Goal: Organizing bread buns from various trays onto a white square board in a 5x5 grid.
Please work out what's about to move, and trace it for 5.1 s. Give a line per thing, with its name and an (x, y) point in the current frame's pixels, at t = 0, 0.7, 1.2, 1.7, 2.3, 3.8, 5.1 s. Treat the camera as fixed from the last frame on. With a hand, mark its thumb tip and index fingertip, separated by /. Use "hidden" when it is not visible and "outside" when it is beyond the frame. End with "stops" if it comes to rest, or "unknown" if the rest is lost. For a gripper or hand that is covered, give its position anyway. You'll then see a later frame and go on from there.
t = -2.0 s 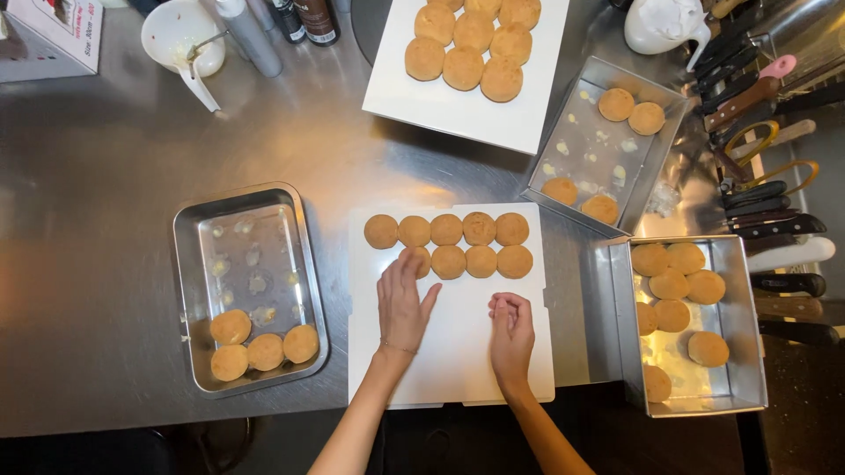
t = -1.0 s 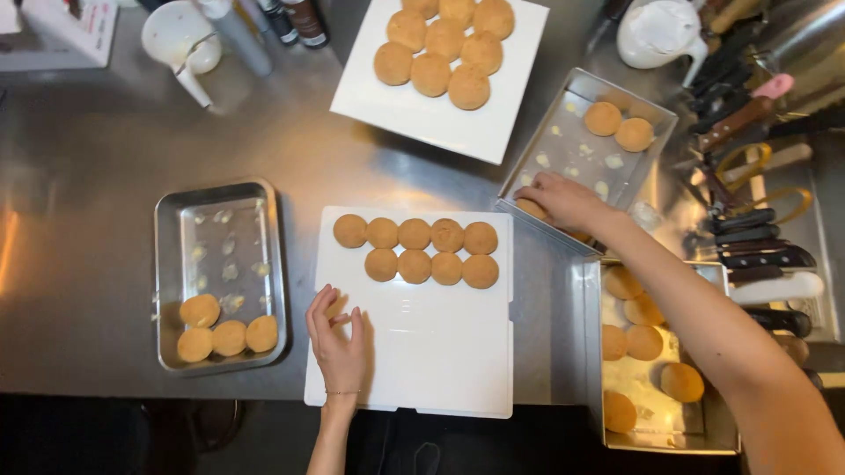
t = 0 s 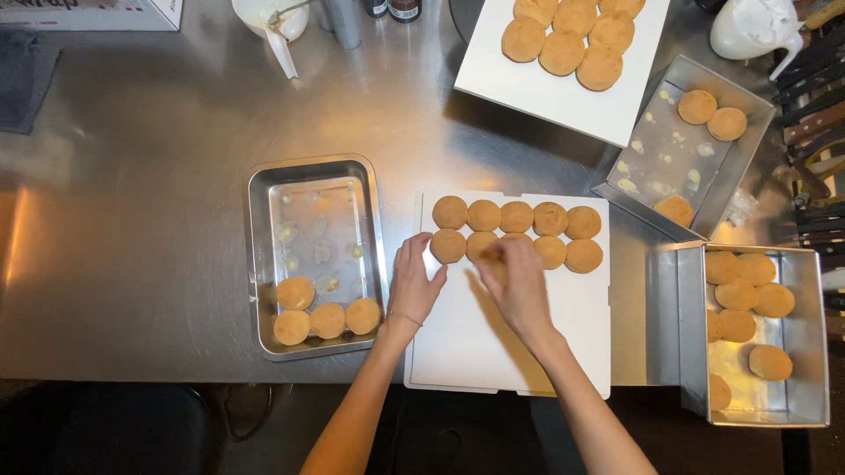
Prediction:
round golden bun: (294, 293) (294, 293) (301, 292) (246, 258) (436, 278) (456, 270) (448, 266)
round golden bun: (327, 321) (327, 321) (323, 323) (322, 327) (500, 294) (490, 272) (485, 267)
round golden bun: (362, 315) (362, 315) (362, 315) (362, 315) (362, 315) (362, 315) (523, 283)
round golden bun: (292, 327) (292, 327) (292, 327) (292, 327) (292, 327) (292, 327) (306, 290)
left hand: (444, 269)/(430, 237) (435, 273)/(410, 242) (311, 307)/(302, 274) (261, 265)/(238, 238) (452, 289)/(422, 249) (455, 292)/(434, 256) (322, 300)/(305, 275)
right hand: (479, 268)/(492, 250) (487, 307)/(486, 298) (336, 318)/(317, 304) (339, 323)/(316, 309) (472, 314)/(482, 275) (483, 296)/(501, 266) (508, 285)/(544, 269)

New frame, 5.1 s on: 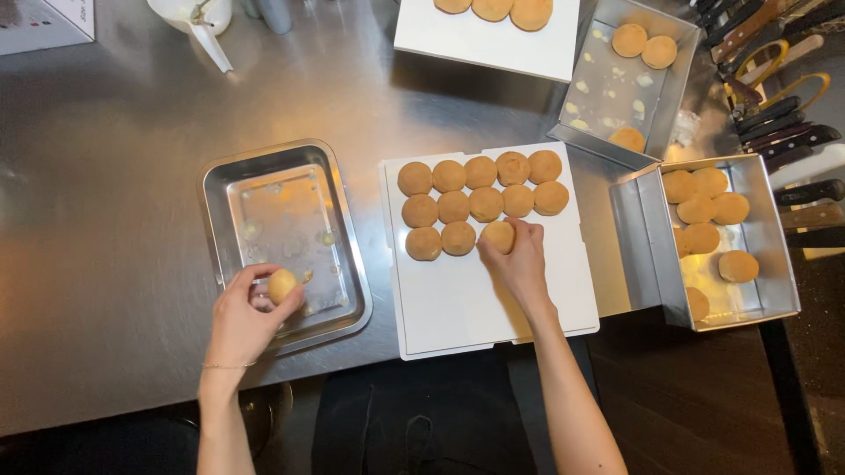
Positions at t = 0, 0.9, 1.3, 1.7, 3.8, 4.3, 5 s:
round golden bun: (283, 286) (537, 225) (531, 220) (532, 220) (523, 222) stops
round golden bun: (627, 140) (627, 140) (627, 140) (627, 140) (601, 188) (554, 226) (549, 221)
left hand: (301, 292)/(279, 272) (543, 242)/(528, 202) (502, 246)/(486, 219) (478, 249)/(466, 225) (473, 111)/(433, 75) (415, 268)/(416, 252) (454, 271)/(453, 251)
right hand: (484, 242)/(515, 220) (558, 243)/(556, 218) (518, 243)/(546, 203) (519, 237)/(550, 211) (592, 192)/(603, 167) (541, 246)/(576, 203) (544, 247)/(579, 210)

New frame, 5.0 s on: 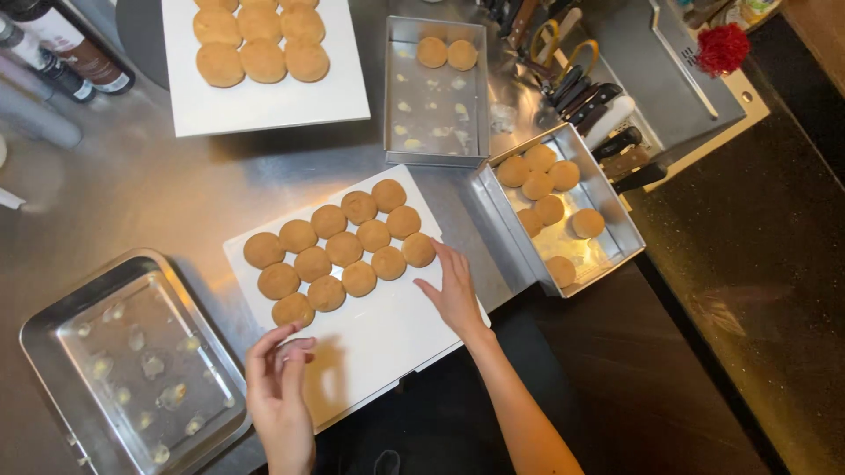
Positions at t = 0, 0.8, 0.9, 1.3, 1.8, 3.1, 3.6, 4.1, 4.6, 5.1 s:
round golden bun: (419, 249) (419, 249) (419, 249) (419, 249) (427, 256) (327, 386) (328, 389) (327, 375) stops
round golden bun: (536, 185) (548, 190) (547, 188) (568, 185) (486, 227) (427, 245) stops
left hand: (298, 353)/(295, 332) (483, 333)/(461, 316) (458, 330)/(432, 314) (421, 301)/(404, 289) (441, 268)/(408, 244) (348, 396)/(304, 369) (315, 371)/(289, 353) (344, 387)/(309, 351) (343, 384)/(303, 350) (342, 384)/(302, 352)
right hand: (420, 280)/(435, 238) (532, 205)/(552, 183) (533, 204)/(551, 181) (551, 193)/(569, 172) (478, 238)/(489, 210) (419, 266)/(435, 234) (419, 274)/(429, 244) (389, 304)/(396, 281) (347, 375)/(343, 349) (351, 372)/(345, 349)

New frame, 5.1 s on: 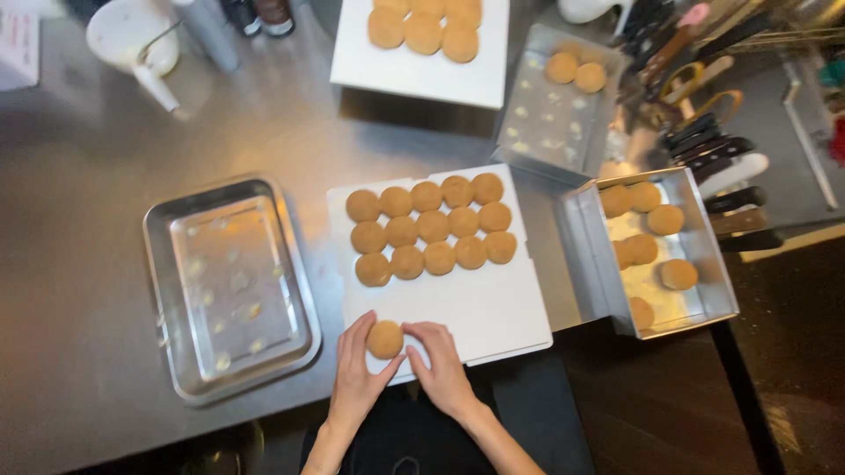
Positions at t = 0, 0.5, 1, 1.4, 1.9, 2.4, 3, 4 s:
round golden bun: (384, 339) (390, 340) (390, 340) (403, 336) (404, 332) (407, 329) (390, 347) hidden
round golden bun: (562, 66) (562, 66) (561, 65) (558, 145) (442, 322) (439, 319) (425, 339) (441, 313)
round golden bun: (590, 77) (590, 77) (590, 77) (590, 77) (590, 77) (590, 77) (606, 69) (478, 297)
left hand: (401, 355)/(374, 314) (393, 352)/(344, 321) (378, 382)/(336, 376) (425, 349)/(387, 312) (416, 351)/(388, 304) (419, 349)/(393, 305) (396, 366)/(365, 350) (443, 332)/(440, 294)
right hand: (414, 346)/(413, 323) (579, 89)/(600, 68) (546, 79)/(575, 47) (539, 162)/(566, 127) (438, 344)/(443, 299) (445, 350)/(456, 309) (597, 81)/(590, 72) (457, 298)/(486, 286)

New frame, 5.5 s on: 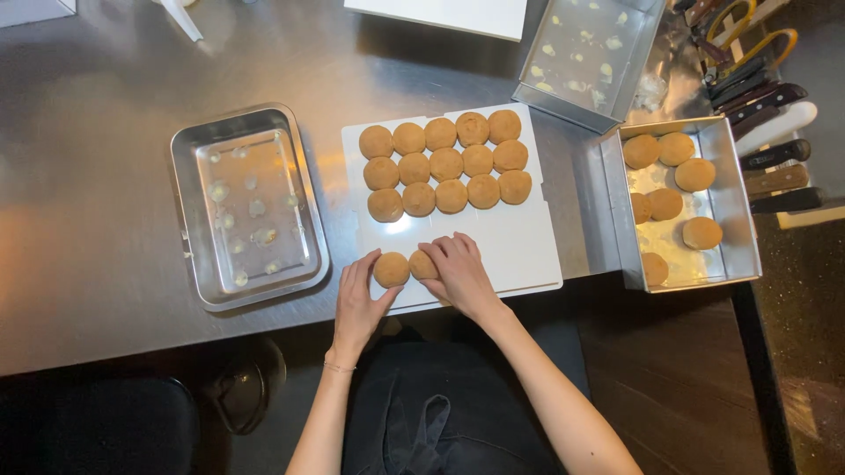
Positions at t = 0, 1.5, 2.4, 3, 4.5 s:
round golden bun: (391, 269) (401, 262) (419, 263) (376, 269) hidden
round golden bun: (424, 264) (393, 232) stops
round golden bun: (701, 234) (701, 234) (698, 213) (423, 260) (439, 259)
left hand: (399, 289)/(378, 251) (405, 284)/(368, 248) (414, 279)/(383, 252) (405, 281)/(370, 248) (441, 277)/(440, 232)
right hand: (422, 282)/(420, 246) (511, 249)/(509, 236) (677, 238)/(696, 195) (427, 280)/(419, 243) (470, 272)/(471, 233)

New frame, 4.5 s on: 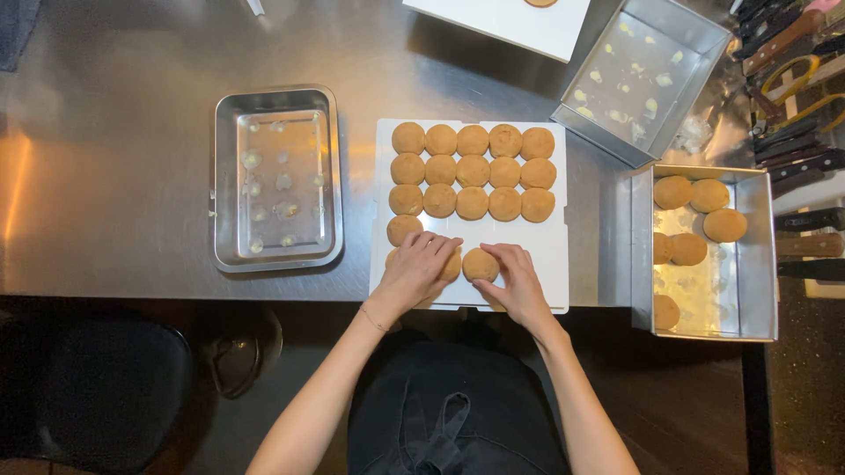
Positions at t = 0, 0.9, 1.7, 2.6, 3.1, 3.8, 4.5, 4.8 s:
round golden bun: (440, 201) (447, 201) (502, 230) (481, 263) stops
round golden bun: (481, 265) (434, 265) (434, 265) (434, 265) (437, 265) stops
round golden bun: (448, 265) (442, 265) (423, 255) (400, 261) (378, 260) (386, 269) (363, 260) (435, 247)
left hand: (447, 283)/(453, 239) (421, 274)/(404, 234) (444, 280)/(427, 244) (414, 283)/(400, 244) (397, 275)/(377, 242) (401, 283)/(387, 254) (376, 272)/(358, 245) (445, 258)/(419, 227)
right hand: (475, 284)/(483, 246) (447, 214)/(464, 187) (480, 237)/(519, 211) (469, 289)/(487, 242) (441, 295)/(451, 243) (474, 289)/(483, 251) (690, 291)/(707, 279) (725, 287)/(742, 269)

